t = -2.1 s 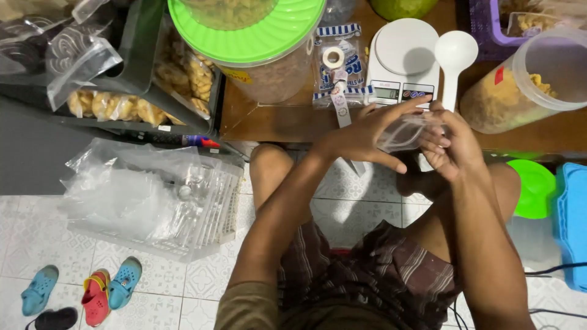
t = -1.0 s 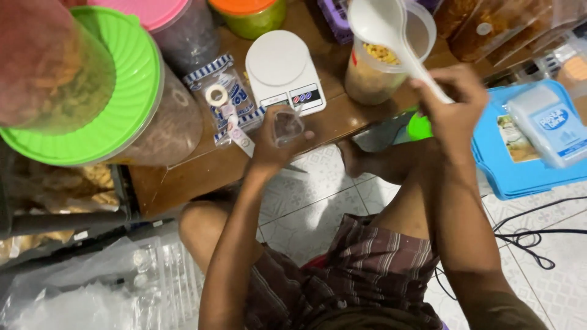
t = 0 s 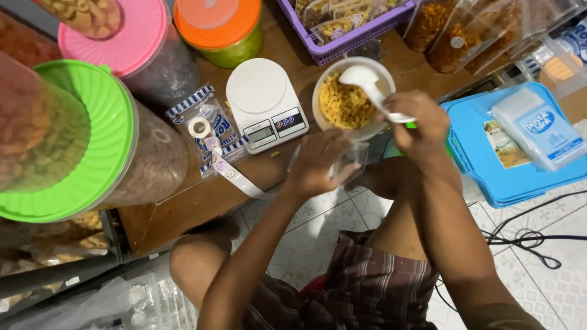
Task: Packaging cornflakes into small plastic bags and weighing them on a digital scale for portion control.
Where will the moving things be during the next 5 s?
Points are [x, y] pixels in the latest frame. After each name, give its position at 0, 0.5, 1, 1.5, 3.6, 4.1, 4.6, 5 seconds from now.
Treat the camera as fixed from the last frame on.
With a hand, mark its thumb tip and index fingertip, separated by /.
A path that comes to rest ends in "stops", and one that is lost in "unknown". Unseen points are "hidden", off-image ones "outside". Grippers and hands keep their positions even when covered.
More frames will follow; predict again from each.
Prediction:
white plastic ladle: [374, 93] [361, 109] [357, 101] [354, 113] hidden hidden [375, 63] [310, 117]
small clear plastic bag: [341, 161] [336, 165] [338, 161] [333, 160] [234, 168] [233, 160] [227, 168] [235, 156]
open clear cornflake container: [353, 98] [351, 102] [352, 97] [344, 96] [340, 86] stops
left hand: [360, 166]/[351, 142] [360, 168]/[349, 150] [360, 160]/[349, 143] [357, 157]/[344, 141] [241, 173]/[227, 135] [237, 183]/[230, 133] [253, 174]/[218, 133] [263, 167]/[218, 133]
right hand: [384, 109]/[386, 113] [372, 112]/[378, 111] [362, 109]/[367, 104] [361, 119]/[365, 116] unknown

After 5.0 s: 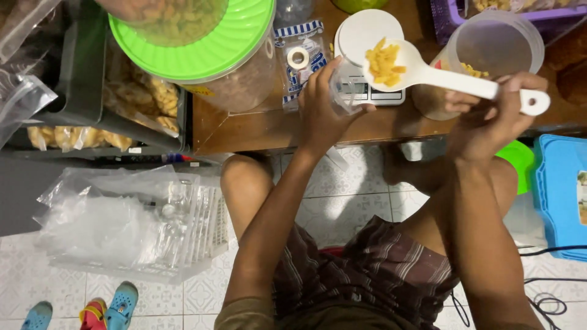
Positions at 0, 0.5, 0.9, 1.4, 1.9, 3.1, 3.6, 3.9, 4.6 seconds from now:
white plastic ladle: [445, 79] [406, 104] [390, 112] [400, 103] [514, 74] [492, 43] [493, 34] [504, 35] [488, 46]
small clear plastic bag: [347, 90] [337, 90] [338, 90] [343, 90] [364, 101] [425, 76] [429, 68] [419, 101] [427, 111]
open clear cornflake container: [479, 66] [479, 66] [479, 66] [479, 66] [479, 66] [479, 66] [466, 47] [459, 63] [464, 63]
left hand: [373, 110]/[339, 61] [371, 103]/[326, 59] [372, 105]/[325, 59] [372, 105]/[335, 63] [387, 111]/[371, 76] [451, 83]/[455, 41] [445, 83]/[452, 44] [431, 118]/[441, 82] [436, 130]/[448, 93]
right hand: [509, 83]/[509, 85] [442, 121]/[450, 120] [414, 139]/[413, 139] [431, 138]/[430, 132] [558, 106]/[559, 97] [521, 31]/[512, 35] [518, 25]/[509, 29] [512, 41]/[507, 40] [485, 65]/[481, 57]

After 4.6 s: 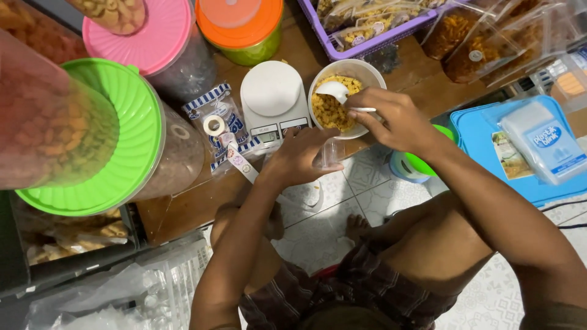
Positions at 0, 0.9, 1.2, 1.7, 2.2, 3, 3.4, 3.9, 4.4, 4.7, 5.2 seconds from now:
white plastic ladle: [345, 99] [340, 104] [353, 95] [355, 91] [379, 74] [362, 80] [372, 99] [393, 65] [357, 97] [350, 110] [357, 103]
small clear plastic bag: [328, 154] [328, 147] [322, 135] [321, 131] [293, 115] [295, 147] [298, 147] [303, 143] [327, 155] [325, 153] [328, 156]
open clear cornflake container: [347, 98] [345, 91] [340, 84] [340, 87] [342, 88] [342, 88] [342, 88] [342, 88] [348, 109] stops
left hand: [342, 169]/[340, 132] [343, 162]/[339, 124] [338, 155]/[331, 109] [340, 151]/[332, 98] [316, 132]/[296, 79] [297, 131]/[318, 103] [302, 134]/[328, 124] [318, 130]/[328, 93] [346, 177]/[347, 149] [344, 176]/[343, 147] [351, 181]/[349, 146]
right hand: [349, 115]/[344, 109] [349, 116]/[343, 113] [362, 93]/[357, 93] [362, 77]/[364, 92] [417, 53]/[406, 60] [423, 63]/[400, 63] [432, 91]/[407, 90] [445, 61]/[425, 57] [366, 103]/[365, 101] [360, 122]/[353, 118] [369, 117]/[360, 113]

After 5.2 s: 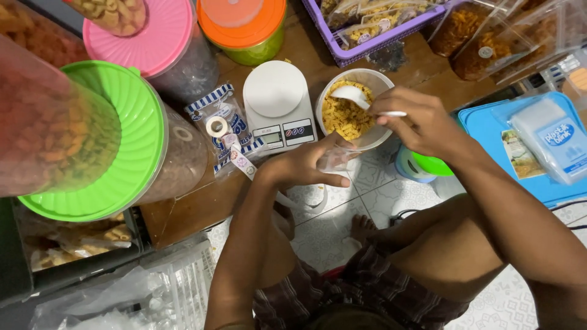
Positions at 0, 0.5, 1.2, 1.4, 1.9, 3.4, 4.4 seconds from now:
white plastic ladle: [366, 104] [368, 115] [383, 96] [372, 95] [393, 67] [385, 97] [359, 110]
small clear plastic bag: [336, 159] [335, 157] [334, 143] [336, 139] [329, 129] [309, 144] [344, 164]
open clear cornflake container: [355, 109] [355, 107] [349, 91] [347, 87] [347, 81] [346, 81] [354, 109]
left hand: [360, 185]/[356, 147] [357, 185]/[355, 144] [353, 167]/[348, 120] [353, 164]/[347, 116] [346, 146]/[336, 94] [310, 132]/[335, 104] [365, 190]/[357, 149]
right hand: [378, 118]/[369, 114] [377, 120]/[371, 122] [416, 70]/[396, 81] [403, 72]/[387, 83] [444, 51]/[424, 57] [454, 90]/[419, 91] [371, 124]/[361, 120]

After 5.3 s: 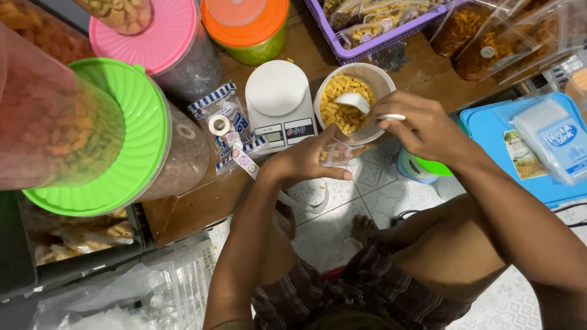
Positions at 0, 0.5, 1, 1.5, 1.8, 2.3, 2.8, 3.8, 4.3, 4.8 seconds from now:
white plastic ladle: [368, 109] [371, 113] [365, 119] [377, 115] [386, 105] [405, 68] [411, 58] [410, 64] [372, 100] [371, 112]
small clear plastic bag: [336, 155] [337, 156] [335, 154] [334, 154] [332, 151] [329, 125] [310, 140] [333, 124] [353, 168] [351, 166]
open clear cornflake container: [355, 104] [356, 106] [356, 104] [358, 103] [355, 99] [346, 80] [350, 78] [350, 78] [360, 111] [364, 113]
left hand: [364, 184]/[354, 144] [360, 183]/[351, 146] [359, 181]/[350, 143] [356, 179]/[348, 143] [359, 174]/[350, 136] [345, 139]/[341, 110] [313, 120]/[332, 98] [346, 140]/[346, 101] [372, 197]/[367, 156] [369, 194]/[361, 154]
right hand: [377, 121]/[367, 117] [386, 119]/[375, 115] [375, 129]/[363, 124] [392, 112]/[383, 114] [412, 84]/[393, 94] [458, 48]/[434, 56] [480, 43]/[452, 47] [470, 63]/[442, 58] [384, 110]/[376, 104] [382, 127]/[371, 124]

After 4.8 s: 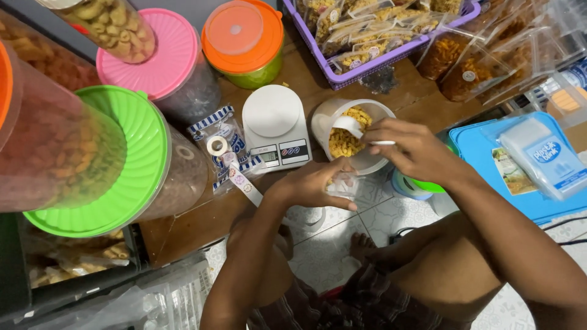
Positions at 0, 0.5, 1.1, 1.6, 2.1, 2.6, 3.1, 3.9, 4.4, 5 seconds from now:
white plastic ladle: [360, 134] [361, 135] [377, 125] [396, 97] [390, 90] [372, 111] [390, 91] [360, 122] [359, 139] [368, 132]
small clear plastic bag: [343, 184] [337, 179] [334, 175] [331, 155] [306, 158] [302, 159] [303, 158] [326, 176] stops
open clear cornflake container: [354, 135] [353, 131] [352, 127] [343, 109] [336, 104] [336, 104] [336, 104] [347, 129] stops
left hand: [361, 211]/[353, 173] [357, 205]/[348, 170] [355, 199]/[346, 164] [342, 173]/[340, 147] [318, 146]/[323, 118] [307, 144]/[327, 127] [312, 147]/[320, 114] [347, 203]/[346, 167] [349, 205]/[346, 167] [341, 196]/[337, 161]
right hand: [370, 148]/[360, 144] [371, 147]/[363, 144] [394, 109]/[385, 116] [441, 79]/[420, 84] [455, 75]/[427, 78] [435, 104]/[409, 103] [458, 85]/[428, 83] [375, 127]/[366, 123] [369, 146]/[359, 142] [386, 124]/[374, 127]

